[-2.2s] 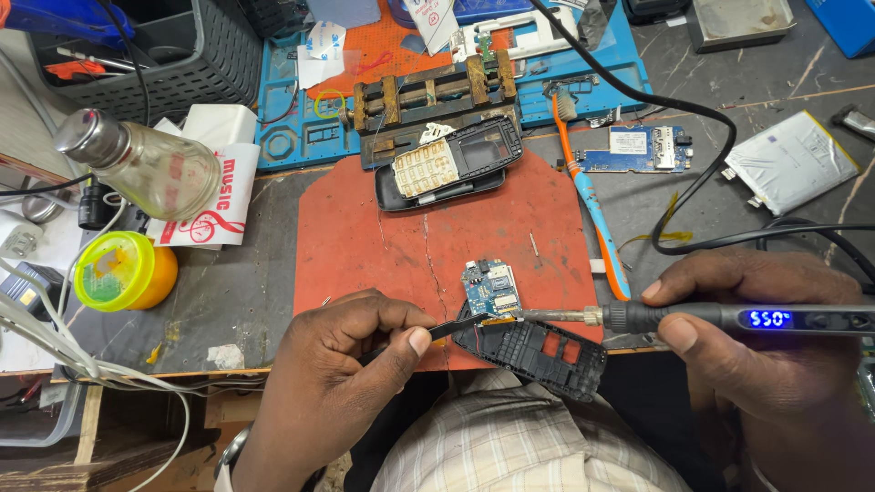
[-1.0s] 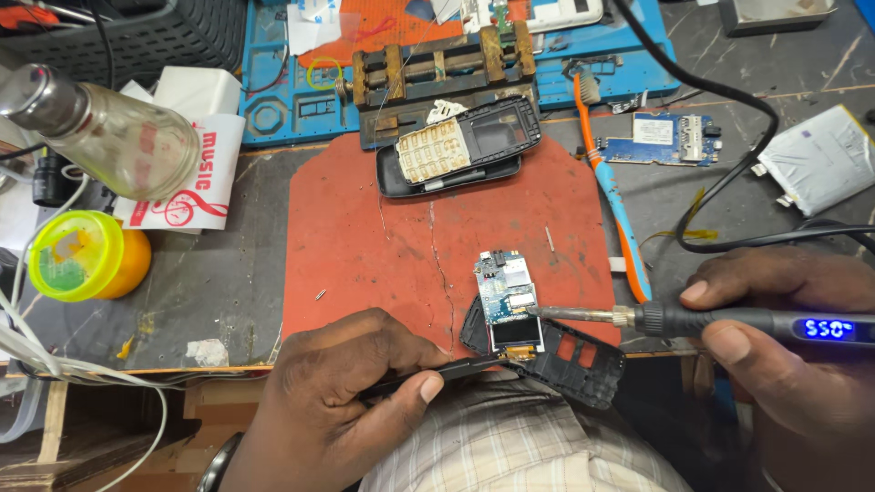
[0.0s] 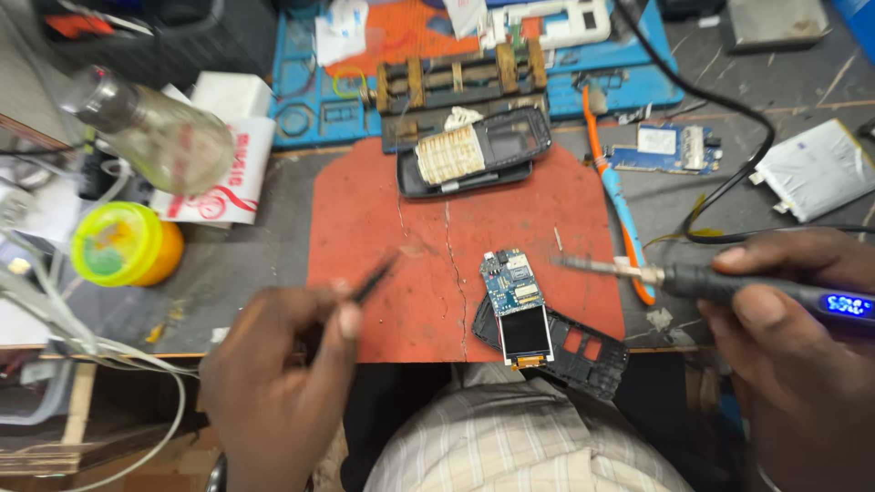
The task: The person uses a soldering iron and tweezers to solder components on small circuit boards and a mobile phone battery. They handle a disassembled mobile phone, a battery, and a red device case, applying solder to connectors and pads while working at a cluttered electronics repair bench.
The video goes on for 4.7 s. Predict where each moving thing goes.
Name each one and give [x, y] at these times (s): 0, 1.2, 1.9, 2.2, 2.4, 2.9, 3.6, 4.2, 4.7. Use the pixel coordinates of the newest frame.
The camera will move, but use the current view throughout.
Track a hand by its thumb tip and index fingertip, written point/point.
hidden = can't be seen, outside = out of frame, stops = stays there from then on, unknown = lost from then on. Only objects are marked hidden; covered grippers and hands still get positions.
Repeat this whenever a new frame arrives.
soldering iron with digital display: [731, 288] [740, 303] [668, 306] [812, 268] [812, 348] [653, 342] [658, 333] [620, 321] [604, 330]
black tweezers: [364, 290] [303, 271] stops
small white-framed LCD screen: [525, 333] [535, 334] [408, 249] [378, 295] [421, 317] [405, 344] [415, 332] [423, 339] [424, 343]
small blue phone circuit board: [510, 280] [508, 262] [467, 285] [648, 159] [671, 156] stops
black phone back housing: [574, 353] [587, 336] [558, 311] [692, 230] [685, 214] stops
orange and blue toothbrush: [612, 191] [612, 191] [612, 191] [608, 157] [604, 169] stops
left hand: [359, 315]/[343, 299] [516, 358]/[564, 308] [394, 277]/[390, 246] [363, 306]/[344, 284] [399, 313]/[387, 313] [395, 379]/[396, 314] [422, 359]/[406, 330] [433, 364]/[412, 332] [434, 370]/[406, 330]
right hand: [749, 291]/[727, 258] [659, 349]/[680, 264] [599, 365]/[633, 284] [685, 296]/[778, 232] [730, 334]/[767, 266] [598, 339]/[614, 288] [607, 333]/[605, 286] [590, 321]/[591, 298] [568, 327]/[582, 306]

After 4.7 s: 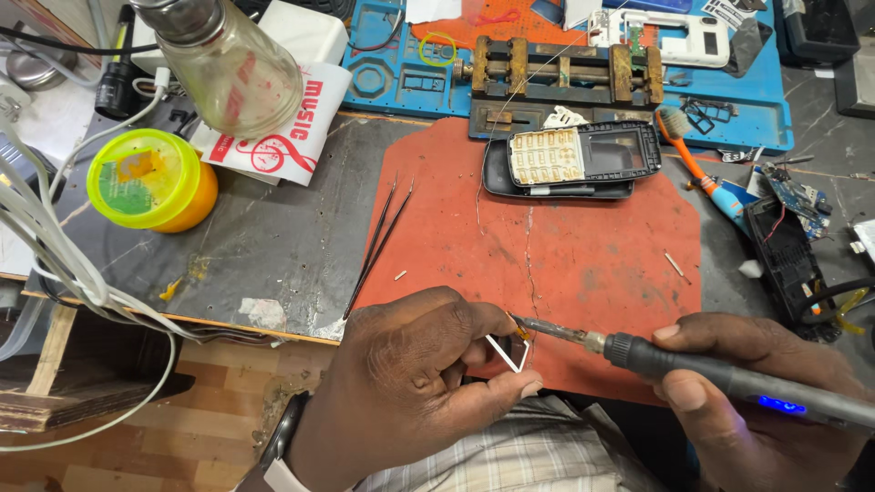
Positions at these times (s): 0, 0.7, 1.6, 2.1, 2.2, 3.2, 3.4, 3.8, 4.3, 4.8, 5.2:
soldering iron with digital display: [711, 374] [711, 381] [708, 373] [716, 372] [716, 374] [716, 380] [710, 376] [713, 373] [717, 379] [730, 390] outside
small white-framed LCD screen: [510, 350] [510, 353] [512, 351] [512, 352] [512, 352] [513, 356] [512, 357] [513, 357] [509, 356] [501, 362] [502, 366]
left hand: [527, 386]/[503, 335] [530, 389]/[508, 337] [530, 387]/[508, 339] [530, 387]/[508, 339] [531, 388]/[507, 337] [533, 391]/[507, 335] [533, 393]/[507, 337] [531, 393]/[509, 337] [529, 391]/[506, 342] [518, 391]/[495, 350] [522, 394]/[501, 359]
right hand: [670, 363]/[681, 341] [681, 372]/[700, 352] [669, 363]/[680, 335] [686, 358]/[691, 332] [686, 362]/[691, 333] [692, 369]/[694, 339] [681, 370]/[686, 337] [686, 360]/[691, 331] [674, 371]/[690, 335] [689, 385]/[702, 352] [871, 250]/[872, 219]

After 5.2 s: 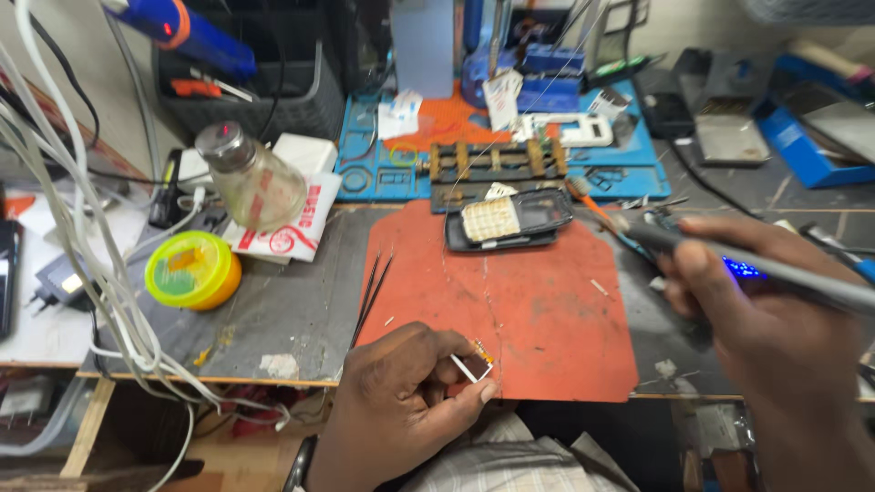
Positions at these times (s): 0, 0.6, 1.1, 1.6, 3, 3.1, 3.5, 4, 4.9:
soldering iron with digital display: [731, 258] [650, 149] [684, 155] [618, 197] [643, 404] stops
right hand: [694, 251]/[696, 233] [592, 158]/[586, 155] [621, 148]/[620, 141] [569, 181]/[570, 154] [613, 399]/[619, 375] [615, 397]/[621, 372] [614, 398]/[621, 373] [616, 398]/[622, 373] [608, 397]/[616, 367]

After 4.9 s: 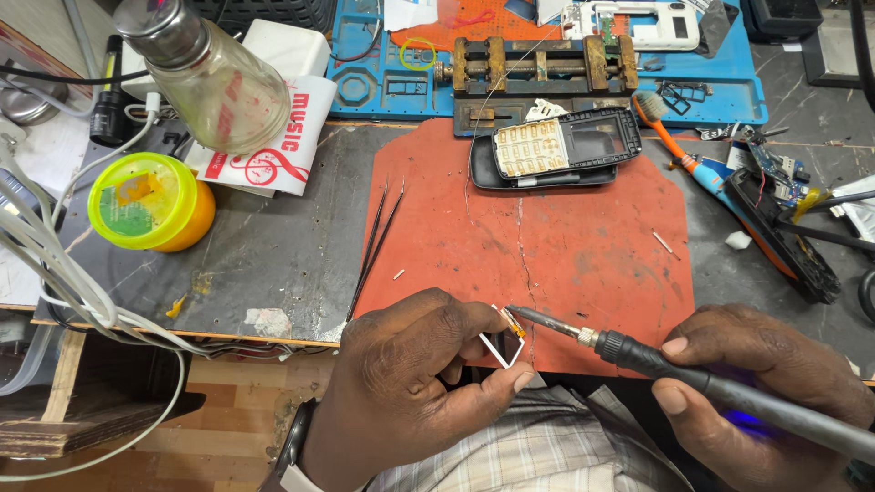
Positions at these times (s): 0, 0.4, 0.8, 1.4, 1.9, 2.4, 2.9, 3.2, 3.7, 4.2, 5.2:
soldering iron with digital display: [708, 385] [718, 368] [762, 351] [815, 307] [779, 296] [777, 280] [820, 296] [828, 296] [794, 281] [781, 274] [804, 318]
small white-framed LCD screen: [503, 346] [503, 347] [498, 340] [483, 262] [448, 267] stops
left hand: [524, 375]/[503, 323] [524, 378]/[503, 328] [519, 367]/[502, 321] [468, 288]/[461, 245] [416, 299]/[436, 283] unknown
right hand: [665, 376]/[681, 343] [682, 363]/[705, 327] [726, 338]/[730, 302] [767, 302]/[777, 245] [740, 298]/[750, 245] [741, 273]/[750, 224] [797, 292]/[806, 235] [793, 290]/[815, 231] [761, 277]/[778, 218] [752, 275]/[767, 225] [628, 348]/[794, 271]

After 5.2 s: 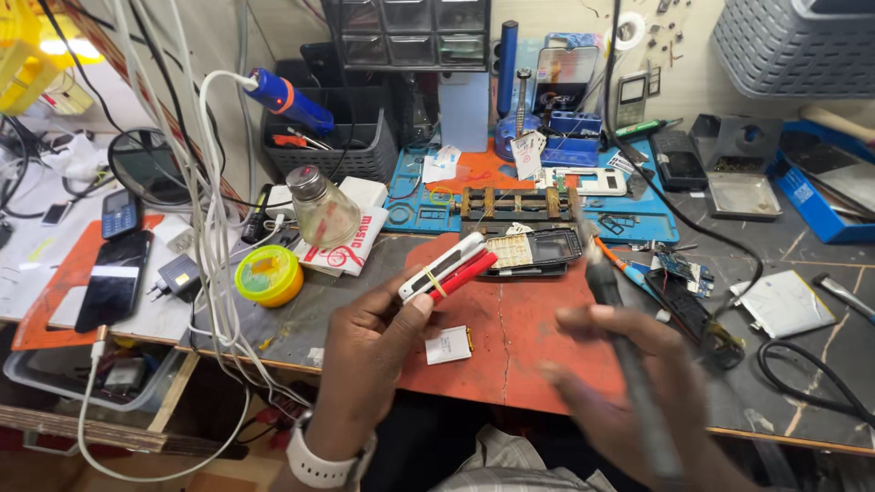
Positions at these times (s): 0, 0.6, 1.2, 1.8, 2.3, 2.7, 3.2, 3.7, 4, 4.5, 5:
soldering iron with digital display: [622, 342] [525, 320] [567, 285] [590, 264] [542, 276] [560, 364] [627, 371] [618, 357] [622, 366] [606, 363] [595, 347]
red phone body with circuit board: [462, 275] [475, 287] [493, 285] [495, 312] [454, 283] [435, 289] [430, 280] [421, 283] [428, 276] [477, 336] [536, 376]
white phone covers: [442, 267] [458, 286] [472, 288] [476, 304] [439, 274] [427, 263] [441, 211] [419, 242] stops
yellow rubber band: [436, 283] [462, 308] [490, 290] [499, 285] [529, 278] [507, 302] stops
left hand: [423, 302]/[428, 271] [447, 310]/[472, 292] [470, 321]/[458, 276] [476, 341]/[460, 287] [429, 311]/[421, 258] [423, 289]/[404, 244] [442, 233]/[422, 171] [420, 315]/[400, 266] [420, 304]/[406, 251] [477, 378]/[451, 311] [529, 396]/[522, 350]
right hand: [549, 372]/[604, 314] [473, 316]/[504, 294] [502, 293]/[556, 249] [526, 269]/[580, 224] [525, 280]/[522, 248] [538, 408]/[529, 360] [605, 424]/[599, 357] [618, 414]/[602, 357] [622, 407]/[602, 356] [573, 389]/[578, 339] [562, 354]/[561, 324]

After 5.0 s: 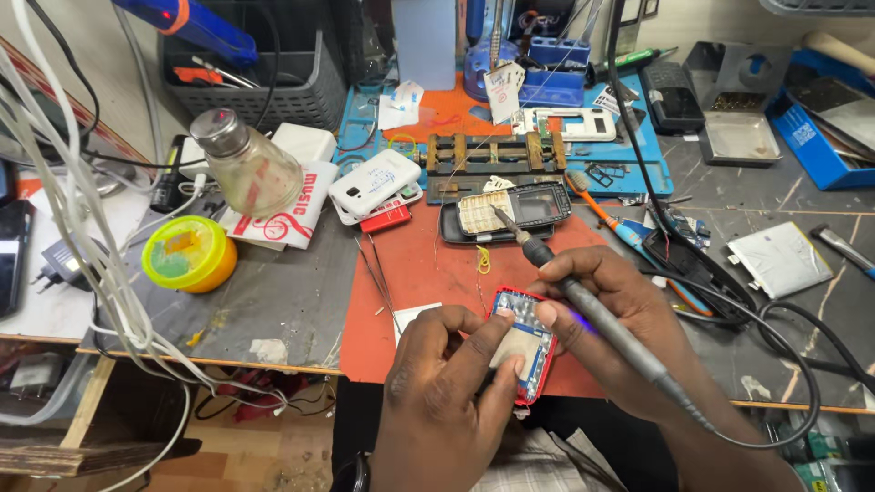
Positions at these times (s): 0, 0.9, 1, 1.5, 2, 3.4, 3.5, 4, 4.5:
red phone body with circuit board: [520, 342] [524, 337] [527, 344] [529, 330] [529, 337] [535, 332] stops
left hand: [513, 368]/[506, 317] [505, 329]/[498, 324] [508, 329]/[501, 328] [514, 325]/[511, 311] [507, 321]/[498, 316] [529, 331]/[530, 314] [522, 330]/[531, 310] [518, 338]/[531, 314] [540, 344]/[536, 321]
right hand: [549, 316]/[548, 281] [538, 313]/[543, 284] [540, 314]/[543, 284] [547, 308]/[553, 278] [529, 323]/[545, 276] [548, 312]/[552, 268] [547, 313]/[552, 271] [548, 310]/[554, 270] [556, 307]/[557, 267]

